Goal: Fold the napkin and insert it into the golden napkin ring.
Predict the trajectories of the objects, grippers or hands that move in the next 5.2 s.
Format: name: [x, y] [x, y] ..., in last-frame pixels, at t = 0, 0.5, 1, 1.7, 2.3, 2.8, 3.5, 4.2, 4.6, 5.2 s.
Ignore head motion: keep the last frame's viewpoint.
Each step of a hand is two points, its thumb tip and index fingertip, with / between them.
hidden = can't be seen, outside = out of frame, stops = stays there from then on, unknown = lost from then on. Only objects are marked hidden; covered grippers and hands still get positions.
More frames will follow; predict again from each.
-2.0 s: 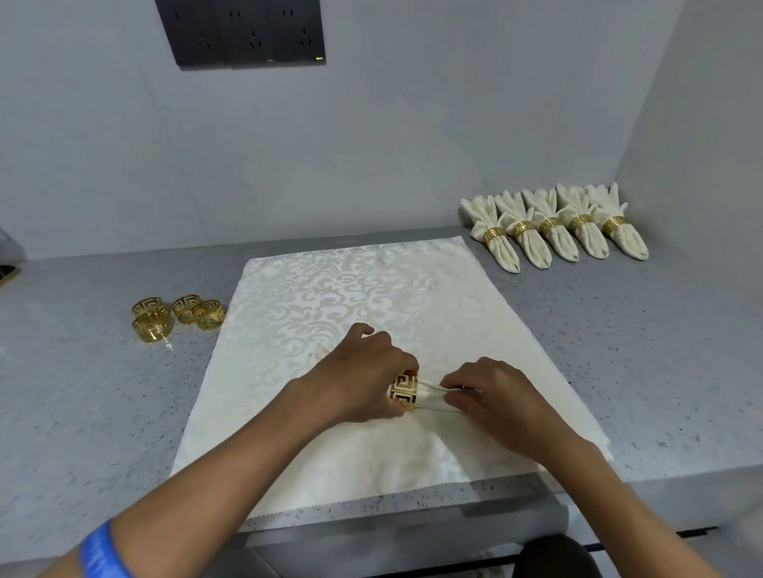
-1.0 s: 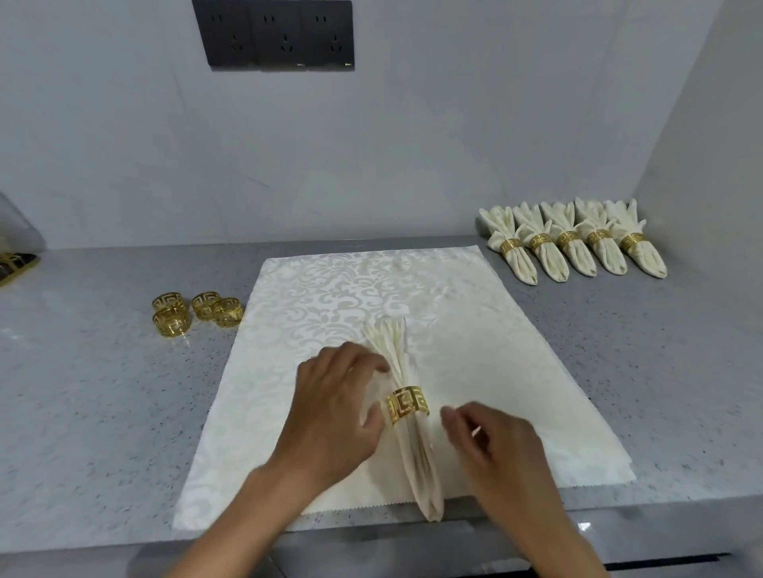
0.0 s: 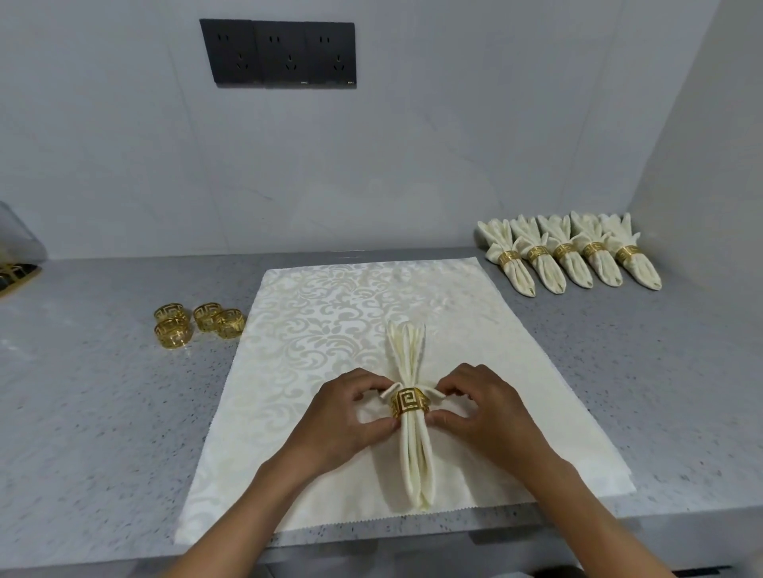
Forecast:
cream cloth napkin: [412, 422] [414, 415] [414, 411] [410, 395] [452, 353] [548, 304] [542, 307] stops
golden napkin ring: [410, 400] [411, 396] [409, 392] [407, 381] [464, 367] [555, 319] [545, 313] stops
cream cloth napkin: [372, 352] [372, 352] [372, 352] [372, 352] [372, 352] [372, 352] [372, 352] [373, 366] [376, 352] [391, 420]
left hand: [400, 421]/[400, 388] [400, 412]/[407, 393] [401, 402]/[399, 387] [347, 383]/[342, 364] [419, 398]/[414, 386] [412, 398]/[405, 356] [398, 395]/[390, 373] [341, 475]/[334, 477] [270, 441]/[275, 445] [234, 436]/[235, 434]
right hand: [422, 418]/[435, 399] [426, 410]/[428, 412] [429, 401]/[431, 387] [458, 350]/[465, 346] [485, 370]/[502, 391] [564, 324]/[575, 343] [460, 434]/[453, 413] [432, 466]/[422, 446] [542, 425]/[501, 399] [564, 418]/[568, 427]

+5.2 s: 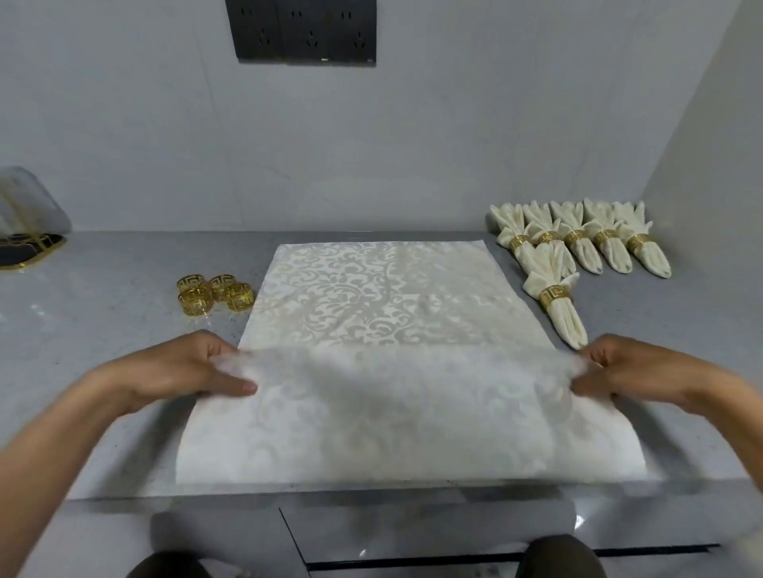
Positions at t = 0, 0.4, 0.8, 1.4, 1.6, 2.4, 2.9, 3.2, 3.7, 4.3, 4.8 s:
cream cloth napkin: [405, 381] [399, 359] [395, 344] [392, 341] [390, 344] [400, 348] [400, 348] [400, 348] [413, 347] [407, 344] [417, 345]
left hand: [260, 391]/[259, 391] [259, 349]/[253, 337] [267, 316]/[263, 321] [269, 315]/[258, 326] [272, 316]/[259, 322] [316, 387]/[313, 347] [279, 406]/[301, 390] [287, 424]/[306, 391] [285, 329]/[300, 320] [281, 310]/[285, 302] [381, 367]/[389, 362]
right hand: [569, 389]/[571, 398] [550, 346]/[552, 349] [543, 314]/[538, 318] [536, 314]/[538, 326] [535, 316]/[538, 329] [508, 382]/[521, 352] [511, 382]/[523, 351] [468, 366]/[478, 327] [387, 395]/[397, 384] [387, 391]/[394, 390] [402, 335]/[405, 340]

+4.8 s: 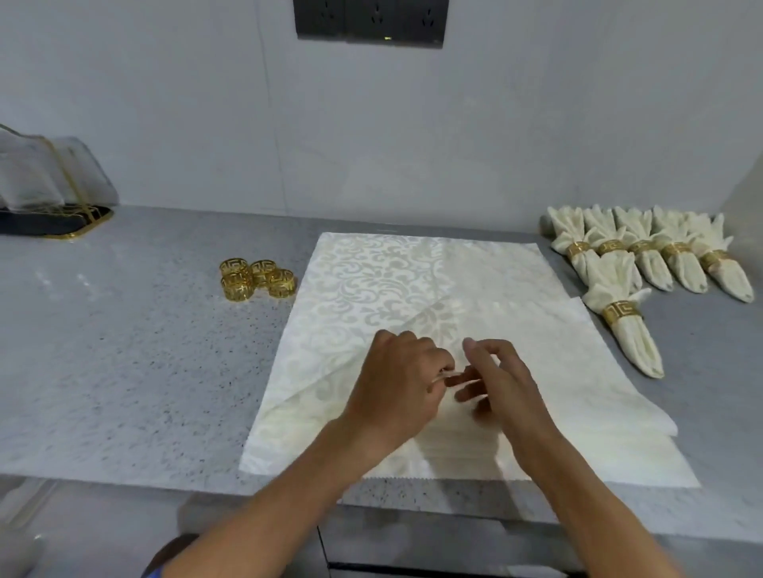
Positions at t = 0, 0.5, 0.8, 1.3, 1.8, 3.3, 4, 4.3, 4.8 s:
cream cloth napkin: [477, 358] [488, 368] [491, 366] [486, 364] [490, 366] [489, 369] [463, 377] stops
left hand: [435, 377]/[444, 373] [301, 432]/[307, 418] [295, 426]/[299, 414] [273, 424]/[277, 421] [393, 378]/[391, 337] [421, 401]/[399, 332] [459, 420]/[455, 414] [471, 424]/[478, 378] [447, 442]/[456, 450]
right hand: [462, 345]/[464, 350] [445, 371]/[441, 370] [437, 394]/[438, 385] [433, 399]/[439, 403] [432, 390]/[441, 404] [558, 313]/[554, 305] [492, 413]/[491, 392] [482, 412]/[474, 404] [463, 311]/[474, 284]

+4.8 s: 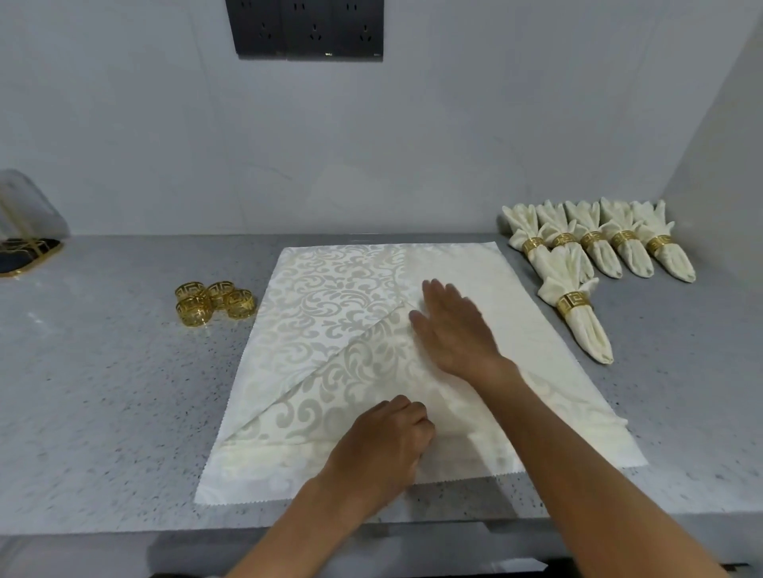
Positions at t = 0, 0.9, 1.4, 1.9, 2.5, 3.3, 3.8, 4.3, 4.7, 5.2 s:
cream cloth napkin: [417, 384] [422, 400] [418, 402] [420, 398] [447, 386] [463, 391] [459, 387] [465, 401] [438, 386] [409, 375]
left hand: [410, 448]/[418, 456] [448, 473]/[446, 471] [345, 378]/[366, 390] [338, 391]/[350, 392] [351, 364]/[351, 373] [381, 338]/[396, 328] [442, 432]/[447, 427] [438, 425]/[435, 428] [426, 439]/[410, 462] [420, 436]/[417, 435]
right hand: [418, 316]/[429, 289] [464, 392]/[447, 410] [432, 433]/[433, 434] [415, 442]/[430, 462] [422, 424]/[423, 415] [427, 427]/[432, 450] [459, 409]/[449, 429] [561, 426]/[577, 421] [564, 366]/[544, 363] [436, 328]/[434, 321]

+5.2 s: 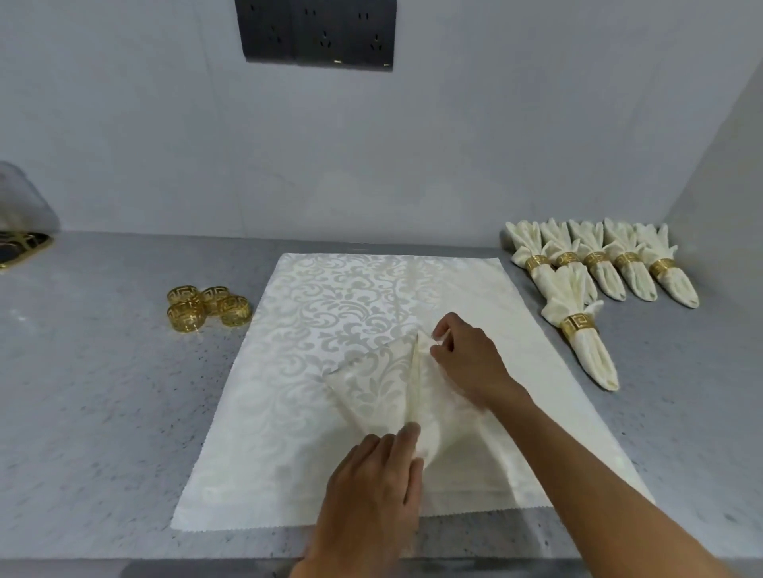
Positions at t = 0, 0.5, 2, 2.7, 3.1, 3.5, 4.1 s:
cream cloth napkin: [408, 396] [402, 399] [429, 430] [431, 423] [431, 408] [435, 405] [435, 426]
left hand: [419, 464]/[416, 462] [417, 475]/[412, 489] [424, 416]/[422, 371] [405, 490]/[414, 437] [403, 406]/[373, 434] [405, 402]/[399, 408] [396, 416]/[414, 408]
right hand: [436, 347]/[435, 339] [431, 341]/[427, 327] [432, 377]/[442, 345] [474, 446]/[464, 445] [478, 440]/[465, 438] [486, 446]/[481, 447] [396, 494]/[390, 478]

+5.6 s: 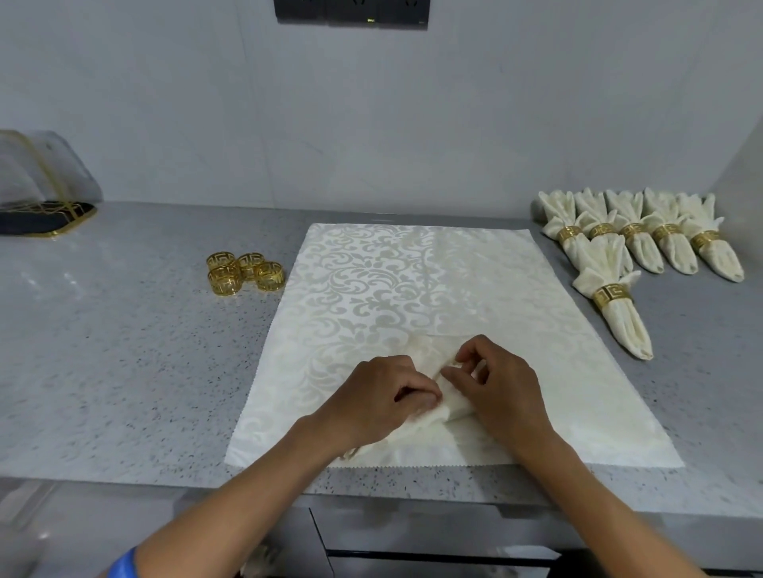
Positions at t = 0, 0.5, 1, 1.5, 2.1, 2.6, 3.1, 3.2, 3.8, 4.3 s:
cream cloth napkin: [432, 391] [437, 387] [478, 405] [473, 408] [465, 406] [481, 396] [437, 394] [436, 392] [475, 396] [465, 401]
left hand: [435, 395]/[442, 395] [429, 385]/[443, 384] [468, 409]/[467, 390] [450, 400]/[454, 400] [443, 433]/[452, 400] [464, 381]/[440, 373] [443, 385]/[436, 383] [439, 381]/[428, 377] [475, 408]/[465, 346] [486, 431]/[463, 344]
right hand: [450, 365]/[464, 366] [356, 467]/[380, 458] [562, 411]/[547, 400] [521, 405]/[516, 407] [497, 410]/[480, 398] [532, 391]/[513, 372] [481, 383]/[472, 342] [488, 384]/[472, 340] [508, 381]/[516, 340] [484, 413]/[469, 367]

